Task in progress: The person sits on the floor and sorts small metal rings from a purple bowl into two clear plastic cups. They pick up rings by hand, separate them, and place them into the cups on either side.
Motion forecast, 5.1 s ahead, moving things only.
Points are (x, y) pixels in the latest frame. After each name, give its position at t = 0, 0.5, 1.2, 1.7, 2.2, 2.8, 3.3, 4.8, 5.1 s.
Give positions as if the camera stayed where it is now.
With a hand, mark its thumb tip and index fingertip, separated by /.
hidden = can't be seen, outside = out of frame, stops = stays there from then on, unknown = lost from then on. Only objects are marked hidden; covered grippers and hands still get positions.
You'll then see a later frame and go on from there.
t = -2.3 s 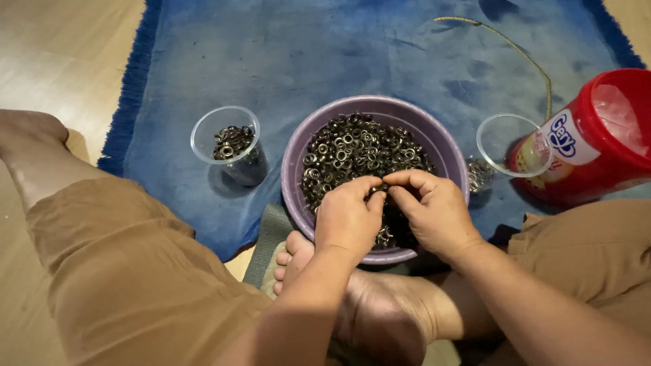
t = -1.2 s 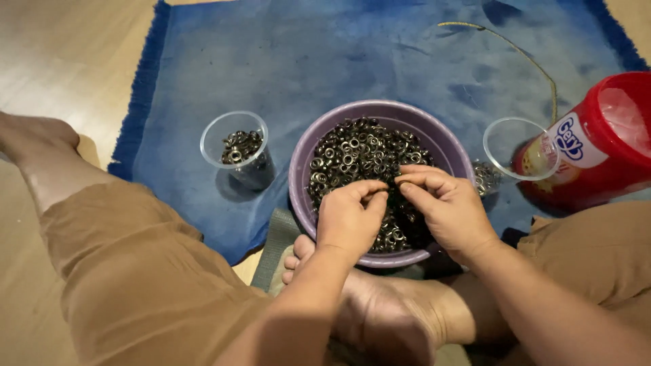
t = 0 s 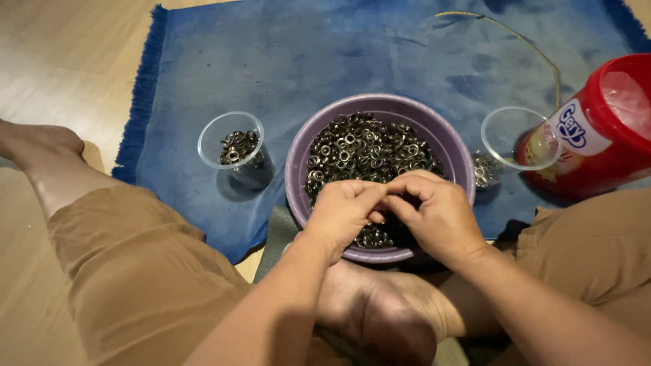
small metal ring: hidden hidden (385, 183) (383, 188) (385, 187) (520, 111) hidden hidden hidden
left hand: (387, 188)/(390, 192) (392, 189)/(392, 196) (385, 191)/(382, 183) (394, 200)/(389, 188) (378, 186)/(383, 188) (229, 140)/(234, 137) (315, 164)/(309, 150) (389, 185)/(387, 185) (380, 186)/(378, 171)
right hand: (385, 198)/(381, 189) (382, 201)/(381, 193) (394, 185)/(388, 180) (387, 189)/(380, 186) (395, 194)/(387, 184) (535, 105)/(527, 97) (535, 114)/(526, 106) (399, 176)/(388, 168) (398, 177)/(387, 166)

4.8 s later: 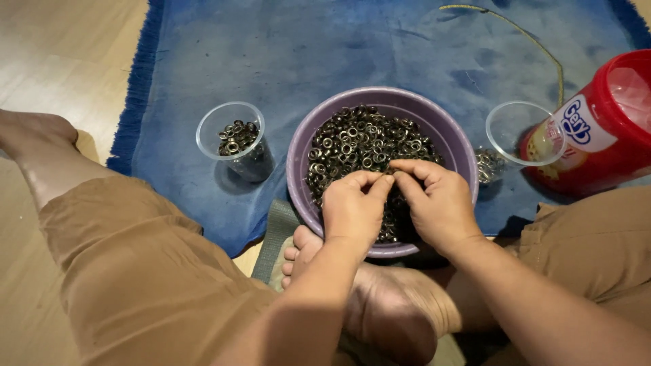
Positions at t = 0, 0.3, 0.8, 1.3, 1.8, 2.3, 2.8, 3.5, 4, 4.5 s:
left hand: (390, 180)/(387, 180) (380, 182)/(379, 166) (395, 193)/(392, 180) (390, 186)/(387, 181) (262, 141)/(263, 129) (265, 134)/(260, 131) (385, 212)/(363, 191) (390, 178)/(387, 171) (383, 177)/(385, 178) (380, 181)/(382, 168)
right hand: (401, 171)/(389, 163) (400, 172)/(389, 161) (395, 179)/(387, 166) (401, 188)/(385, 173) (503, 119)/(491, 107) (542, 108)/(537, 100) (405, 206)/(399, 175) (404, 175)/(389, 167) (401, 175)/(390, 169) (400, 178)/(394, 171)

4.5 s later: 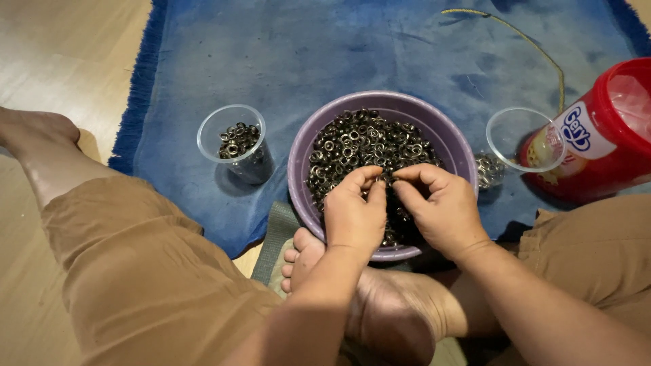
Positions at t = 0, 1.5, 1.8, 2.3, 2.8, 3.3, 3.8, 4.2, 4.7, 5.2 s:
left hand: (379, 184)/(381, 171) (238, 140)/(237, 131) (258, 145)/(255, 127) (387, 184)/(380, 174) (388, 185)/(386, 178) (377, 183)/(375, 178) (370, 180)/(375, 174) (361, 172)/(363, 171) (228, 151)/(226, 145) (379, 206)/(355, 193)
right hand: (399, 182)/(393, 174) (375, 204)/(373, 202) (395, 182)/(385, 175) (396, 183)/(385, 173) (395, 177)/(388, 172) (390, 190)/(381, 183) (388, 196)/(378, 188) (488, 123)/(486, 120) (540, 122)/(536, 132) (402, 202)/(399, 174)

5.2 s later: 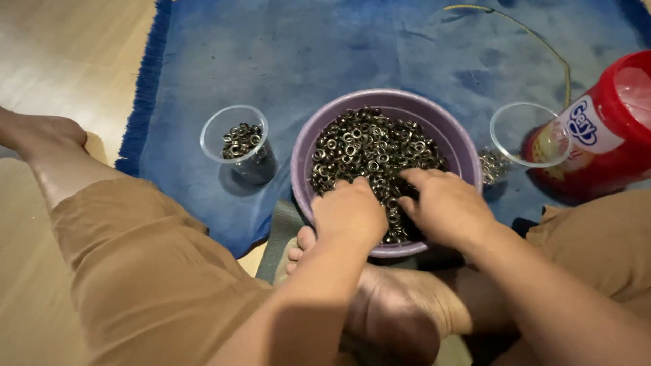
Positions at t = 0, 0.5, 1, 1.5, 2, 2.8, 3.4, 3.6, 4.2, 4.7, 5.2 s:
small metal ring: hidden (384, 172) (392, 179) (387, 181) (389, 181) (389, 179) (386, 180) (389, 181) (399, 171) (529, 123) (528, 125)
left hand: (383, 206)/(359, 193) (382, 179)/(384, 167) (391, 187)/(390, 183) (384, 188)/(388, 178) (381, 188)/(387, 179) (388, 181)/(389, 180) (381, 190)/(386, 177) (388, 186)/(390, 179) (383, 182)/(382, 179) (379, 183)/(384, 183) (381, 184)/(385, 186)
right hand: (406, 201)/(402, 174) (395, 169)/(389, 165) (405, 174)/(395, 171) (394, 179)/(384, 170) (392, 193)/(385, 173) (395, 184)/(385, 177) (394, 188)/(386, 174) (394, 190)/(385, 180) (406, 174)/(397, 167) (543, 115)/(538, 104) (541, 116)/(538, 105)

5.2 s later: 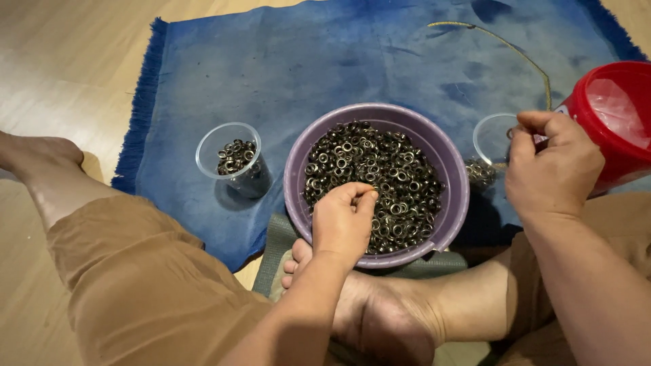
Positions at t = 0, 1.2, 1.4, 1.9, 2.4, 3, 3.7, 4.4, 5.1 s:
small metal ring: (511, 133) (539, 121) hidden hidden hidden hidden hidden hidden hidden
left hand: (373, 194)/(377, 195) (368, 192)/(377, 191) (296, 159)/(307, 157) (219, 134)/(196, 148) (367, 198)/(370, 202) (380, 192)/(376, 183) (385, 189)/(383, 185) (299, 155)/(297, 151) (344, 168)/(344, 166)
right hand: (522, 124)/(519, 114) (547, 120)/(544, 109) (538, 117)/(526, 104) (376, 217)/(367, 192) (376, 215)/(379, 223) (384, 199)/(373, 180) (383, 196)/(376, 184) (386, 209)/(388, 187) (392, 177)/(386, 166)

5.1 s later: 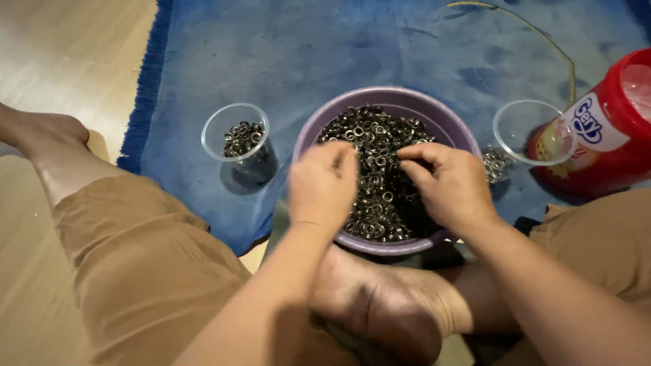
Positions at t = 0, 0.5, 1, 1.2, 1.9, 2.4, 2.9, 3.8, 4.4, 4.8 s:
small metal ring: hidden (381, 175) (381, 174) (383, 171) (392, 177) (391, 173) (454, 135) (545, 117) hidden hidden
left hand: (353, 152)/(353, 150) (380, 183)/(379, 170) (376, 176)/(375, 165) (378, 178)/(380, 167) (395, 190)/(387, 177) (391, 183)/(385, 175) (385, 189)/(389, 182) (381, 188)/(389, 182) (382, 182)/(388, 176) (239, 121)/(237, 116)
right hand: (403, 163)/(397, 153) (385, 186)/(377, 164) (392, 181)/(383, 169) (390, 178)/(387, 170) (398, 176)/(400, 165) (401, 175)/(396, 163) (464, 141)/(455, 126) (549, 121)/(544, 108) (548, 105)/(555, 101) (412, 191)/(405, 173)

